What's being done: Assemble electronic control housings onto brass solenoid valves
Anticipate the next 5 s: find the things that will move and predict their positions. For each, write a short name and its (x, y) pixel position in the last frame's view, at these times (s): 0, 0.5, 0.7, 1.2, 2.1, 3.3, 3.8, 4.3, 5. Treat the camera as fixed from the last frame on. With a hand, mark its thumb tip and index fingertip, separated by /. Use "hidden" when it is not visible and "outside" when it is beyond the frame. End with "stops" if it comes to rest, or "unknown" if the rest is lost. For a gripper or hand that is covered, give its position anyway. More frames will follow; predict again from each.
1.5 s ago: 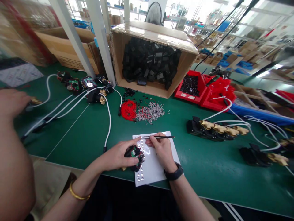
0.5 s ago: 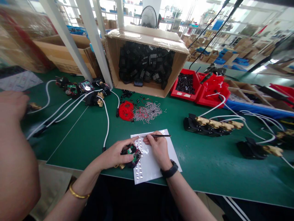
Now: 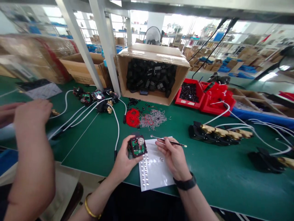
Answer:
brass valve with black housing and white cable: (138, 147) (139, 147) (139, 147) (138, 146) (138, 146) hidden hidden hidden (151, 146)
black tweezers: (170, 142) (160, 146) (160, 146) (160, 144) (159, 140) hidden hidden (155, 101) (162, 135)
black plastic housing cover: (144, 93) (144, 93) (144, 93) (144, 93) (144, 93) (144, 93) (142, 92) (151, 108) (159, 143)
small round silver sticker: (152, 136) (138, 147) (139, 148) (137, 146) (137, 147) hidden hidden hidden hidden
right hand: (163, 139)/(163, 140) (154, 145)/(155, 146) (154, 144)/(154, 146) (151, 143)/(152, 144) (150, 140)/(151, 142) (139, 89)/(147, 85) (147, 95)/(149, 90) (151, 102)/(148, 104) (158, 140)/(153, 134)

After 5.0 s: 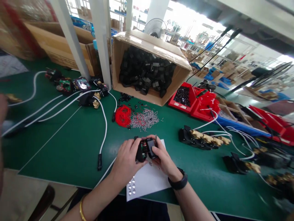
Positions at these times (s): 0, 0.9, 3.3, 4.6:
brass valve with black housing and white cable: (142, 151) (131, 154) (152, 155) (151, 153)
black tweezers: (156, 142) (148, 158) (173, 129) (171, 146)
black plastic housing cover: (151, 148) (134, 156) (151, 160) (150, 158)
left hand: (144, 158)/(142, 140) (130, 149)/(131, 139) (132, 147)/(127, 144) (139, 138)/(140, 134)
right hand: (152, 147)/(147, 139) (132, 168)/(135, 151) (166, 129)/(164, 130) (160, 147)/(158, 147)

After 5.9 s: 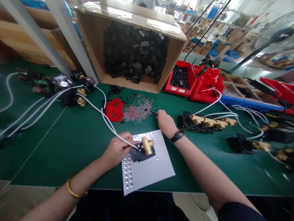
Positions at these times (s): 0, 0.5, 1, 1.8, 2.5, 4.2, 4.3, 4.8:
brass valve with black housing and white cable: (143, 150) (143, 153) (143, 153) (139, 155) (139, 157) outside outside outside
black tweezers: (155, 114) (174, 138) (155, 159) (151, 156) (150, 156) hidden hidden hidden
black plastic housing cover: (143, 156) (143, 158) (142, 158) (138, 161) (138, 162) (291, 176) (289, 175) (287, 160)
left hand: (133, 143)/(138, 145) (131, 150)/(139, 147) (118, 160)/(120, 149) (112, 159)/(111, 153) (128, 165)/(130, 165) unknown
right hand: (158, 116)/(158, 116) (164, 138)/(162, 138) (163, 160)/(155, 158) (140, 161)/(147, 146) (141, 164)/(147, 152) (279, 173)/outside (277, 168)/outside (263, 153)/outside

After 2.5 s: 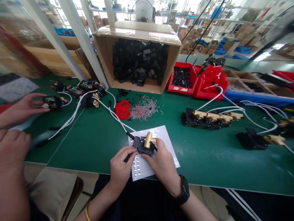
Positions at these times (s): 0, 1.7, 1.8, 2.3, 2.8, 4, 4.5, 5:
brass valve with black housing and white cable: (145, 145) outside outside outside (276, 126) (250, 121) stops
black plastic housing cover: (144, 150) outside outside (288, 151) hidden (247, 126) stops
brass valve with black housing and white cable: (257, 140) (257, 140) (257, 140) (257, 140) (252, 123) (237, 119) stops
right hand: (147, 154)/(151, 143) (293, 166)/outside (293, 162)/outside (275, 146)/outside (250, 125)/(279, 121) (159, 149)/(152, 148) (154, 149)/(150, 146) (155, 148)/(151, 144)

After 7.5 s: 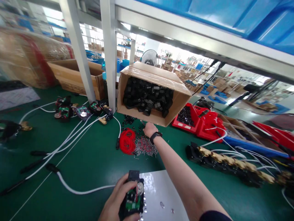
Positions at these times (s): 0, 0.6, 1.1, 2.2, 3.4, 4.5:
black tweezers: (144, 124) (174, 142) (176, 150) (163, 189) (155, 168) (166, 176)
brass valve with black housing and white cable: (133, 198) (130, 191) (141, 190) (150, 190) (152, 188) (151, 186)
thin red gasket ring: hidden (165, 158) (170, 165) hidden hidden hidden
left hand: (134, 214)/(135, 184) (134, 204)/(132, 178) (145, 201)/(136, 166) (159, 210)/(154, 179) (154, 208)/(145, 185) (149, 177)/(151, 171)
right hand: (141, 128)/(144, 128) (170, 148)/(173, 152) (173, 159)/(176, 157) (157, 190)/(156, 195) (154, 173)/(152, 178) (160, 177)/(159, 187)

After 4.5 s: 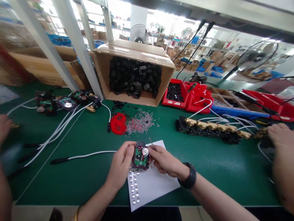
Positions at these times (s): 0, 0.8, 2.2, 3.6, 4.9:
black tweezers: (152, 146) (154, 156) (151, 173) (160, 175) (155, 160)
brass valve with black housing and white cable: (141, 157) (141, 155) (142, 161) (125, 199) (130, 160)
small round silver sticker: hidden hidden hidden (137, 172) (129, 163)
left hand: (134, 148)/(137, 144) (138, 164)/(137, 141) (149, 172)/(146, 148) (125, 220)/(136, 176) (135, 173)/(126, 149)
right hand: (146, 148)/(146, 156) (144, 166)/(142, 151) (152, 161)/(143, 163) (146, 172)/(147, 174) (147, 160)/(148, 159)

